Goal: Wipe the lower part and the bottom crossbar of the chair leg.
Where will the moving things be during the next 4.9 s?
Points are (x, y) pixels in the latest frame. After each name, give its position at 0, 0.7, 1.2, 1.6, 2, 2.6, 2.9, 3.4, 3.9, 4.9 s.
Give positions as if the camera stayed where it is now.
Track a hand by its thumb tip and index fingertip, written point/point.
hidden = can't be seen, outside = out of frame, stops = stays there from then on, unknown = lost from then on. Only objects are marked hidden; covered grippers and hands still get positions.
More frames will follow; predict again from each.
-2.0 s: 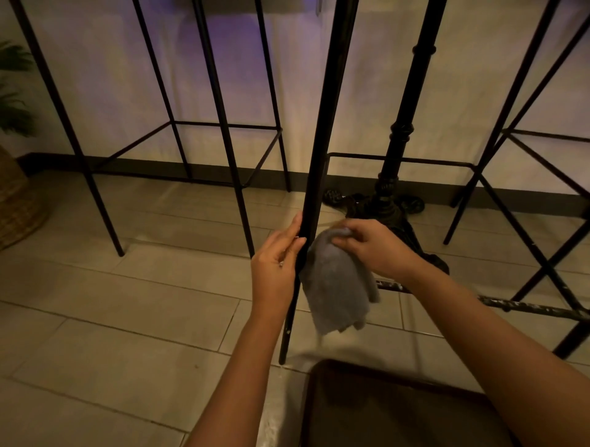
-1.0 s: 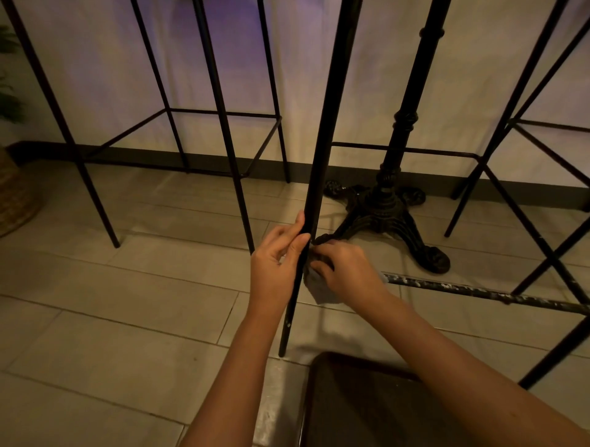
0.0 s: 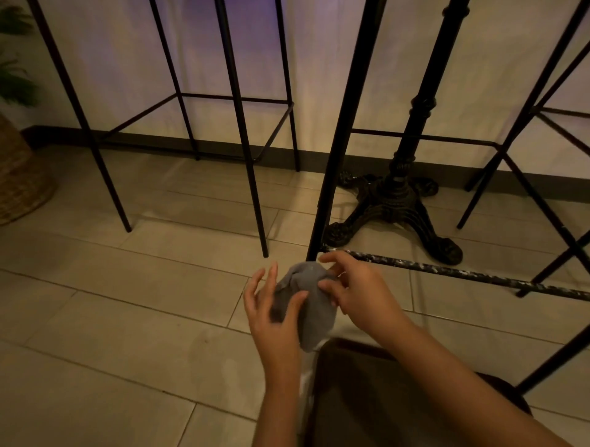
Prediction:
gray cleaning cloth: (308, 302) (297, 313) (306, 311) (304, 321) (302, 325) (302, 335) (305, 347) (313, 313) (333, 275) (343, 266)
left hand: (304, 294)/(279, 266) (294, 313)/(281, 296) (304, 311)/(293, 297) (298, 317)/(296, 306) (297, 320)/(297, 315) (295, 328)/(301, 336) (297, 337)/(297, 343) (301, 303)/(290, 299) (314, 263)/(300, 256) (333, 205)/(319, 172)
right hand: (318, 277)/(314, 254) (331, 211)/(368, 157) (323, 200)/(351, 151) (323, 200)/(350, 154) (323, 201)/(350, 154) (322, 203)/(348, 154) (337, 270)/(343, 226) (330, 307)/(326, 273) (352, 254)/(337, 231) (331, 262)/(333, 247)

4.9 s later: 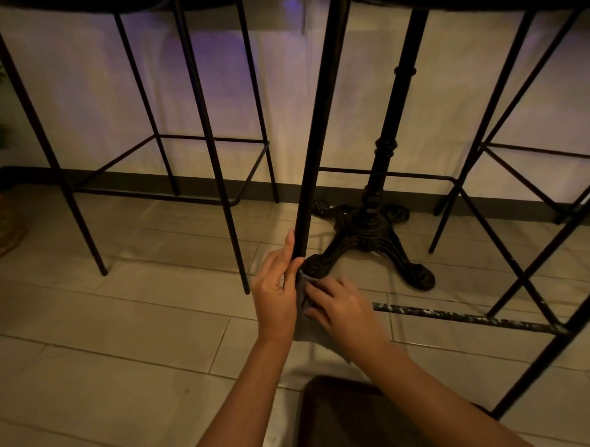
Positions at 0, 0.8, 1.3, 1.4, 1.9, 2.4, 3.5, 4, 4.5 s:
gray cleaning cloth: (317, 312) (328, 313) (331, 308) (332, 309) (325, 307) (351, 314) (370, 315) (373, 315) (389, 319)
left hand: (302, 259)/(288, 229) (297, 263)/(286, 233) (301, 264)/(285, 233) (300, 264)/(285, 233) (297, 266)/(286, 234) (298, 268)/(287, 236) (298, 273)/(284, 240) (296, 274)/(282, 241) (311, 282)/(296, 253)
right hand: (306, 308)/(307, 293) (331, 307)/(333, 296) (311, 318)/(307, 298) (319, 315)/(315, 300) (303, 310)/(303, 300) (347, 317)/(341, 300) (366, 329)/(357, 302) (369, 327)/(362, 304) (385, 326)/(380, 307)

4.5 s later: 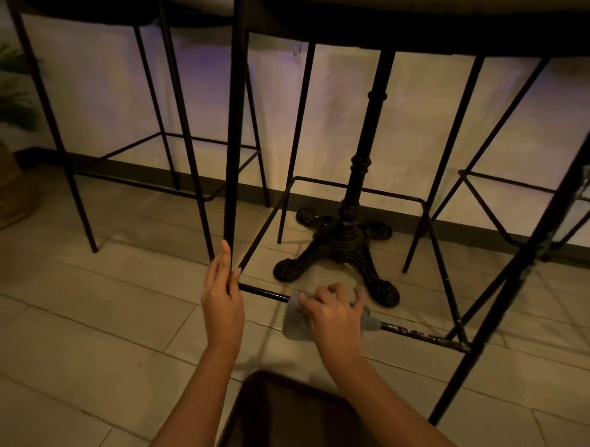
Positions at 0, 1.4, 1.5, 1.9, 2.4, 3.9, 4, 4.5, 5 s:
gray cleaning cloth: (313, 317) (337, 328) (338, 327) (337, 325) (340, 325) (348, 327) (346, 326) (350, 327) (352, 328)
left hand: (238, 270)/(224, 241) (284, 304)/(283, 290) (284, 304)/(284, 289) (281, 304)/(283, 289) (282, 305)/(283, 290) (289, 295)/(283, 295) (281, 303)/(282, 295) (324, 305)/(317, 302) (321, 304)/(318, 298)
right hand: (310, 323)/(305, 304) (335, 315)/(335, 312) (337, 321)/(336, 312) (332, 312)/(332, 309) (332, 321)/(334, 316) (343, 315)/(341, 319) (344, 312)/(340, 317) (350, 313)/(346, 317) (348, 316)/(347, 322)

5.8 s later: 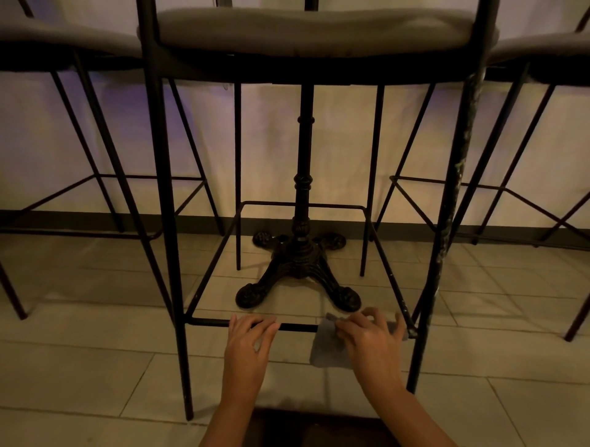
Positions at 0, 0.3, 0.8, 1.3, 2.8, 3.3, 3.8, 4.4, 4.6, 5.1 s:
gray cleaning cloth: (339, 343) (327, 342) (334, 342) (344, 341) (362, 344) (371, 342) (382, 342) (390, 341) (392, 342) (405, 352)
left hand: (276, 324)/(278, 319) (275, 324)/(276, 319) (292, 324)/(290, 321) (307, 326)/(309, 325) (330, 334)/(325, 324) (343, 331)/(340, 324) (350, 328)/(345, 327) (357, 327)/(354, 325) (356, 329)/(354, 325) (384, 339)/(377, 317)
right hand: (345, 343)/(340, 333) (327, 334)/(324, 333) (336, 339)/(333, 328) (350, 342)/(347, 329) (365, 348)/(361, 330) (375, 353)/(371, 333) (387, 355)/(383, 331) (401, 359)/(397, 336) (405, 364)/(400, 339) (416, 359)/(412, 348)

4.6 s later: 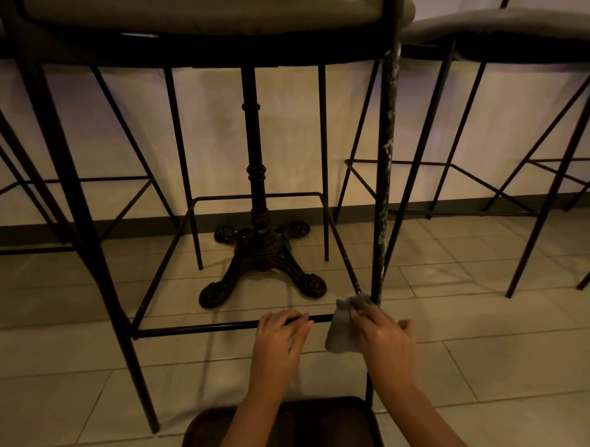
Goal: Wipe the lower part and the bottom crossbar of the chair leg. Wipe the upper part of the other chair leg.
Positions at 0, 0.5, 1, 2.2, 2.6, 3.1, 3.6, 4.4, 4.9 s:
gray cleaning cloth: (348, 324) (359, 333) (390, 330) (378, 183) (374, 174) (377, 159) (369, 131) (368, 124) (374, 88)
left hand: (309, 319)/(310, 313) (334, 325)/(331, 303) (330, 324)/(333, 311) (385, 93)/(374, 54) (382, 91)/(375, 46) (383, 32)/outside (365, 34)/outside (379, 38)/outside (368, 27)/outside
right hand: (361, 344)/(354, 320) (369, 338)/(365, 328) (409, 320)/(404, 310) (402, 156)/(403, 140) (393, 157)/(400, 129) (401, 128)/(401, 106) (391, 104)/(400, 65) (391, 85)/(400, 46) (395, 45)/(404, 6)

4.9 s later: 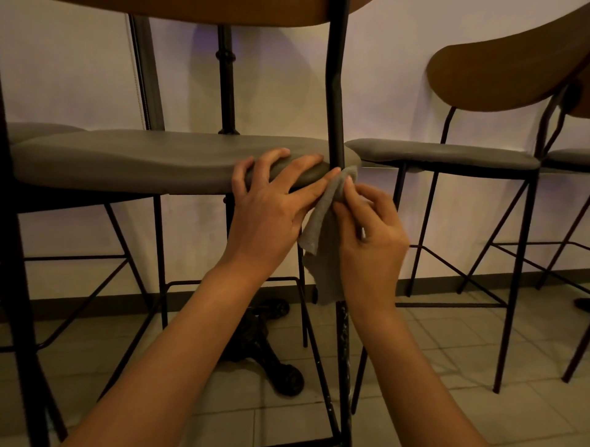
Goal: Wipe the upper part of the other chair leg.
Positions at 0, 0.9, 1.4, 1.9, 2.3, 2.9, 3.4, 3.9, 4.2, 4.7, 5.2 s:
gray cleaning cloth: (325, 235) (322, 260) (324, 258) (323, 273) (325, 298) (326, 309) (326, 282) (324, 307) (335, 320) (345, 305) (344, 292)
left hand: (317, 190)/(331, 162) (302, 190)/(336, 161) (334, 185)/(343, 156) (335, 180)/(343, 152) (341, 191)/(343, 155) (344, 200)/(343, 157) (343, 198)/(342, 157) (343, 200)/(341, 159) (347, 228)/(343, 189) (352, 322)/(332, 290) (360, 286)/(341, 273)
right hand: (340, 203)/(345, 176) (341, 227)/(344, 198) (332, 231)/(334, 205) (336, 247)/(336, 219) (338, 276)/(336, 249) (342, 285)/(341, 256) (330, 255)/(328, 231) (335, 275)/(332, 257) (340, 294)/(334, 270) (366, 282)/(375, 245) (336, 235)/(349, 185)

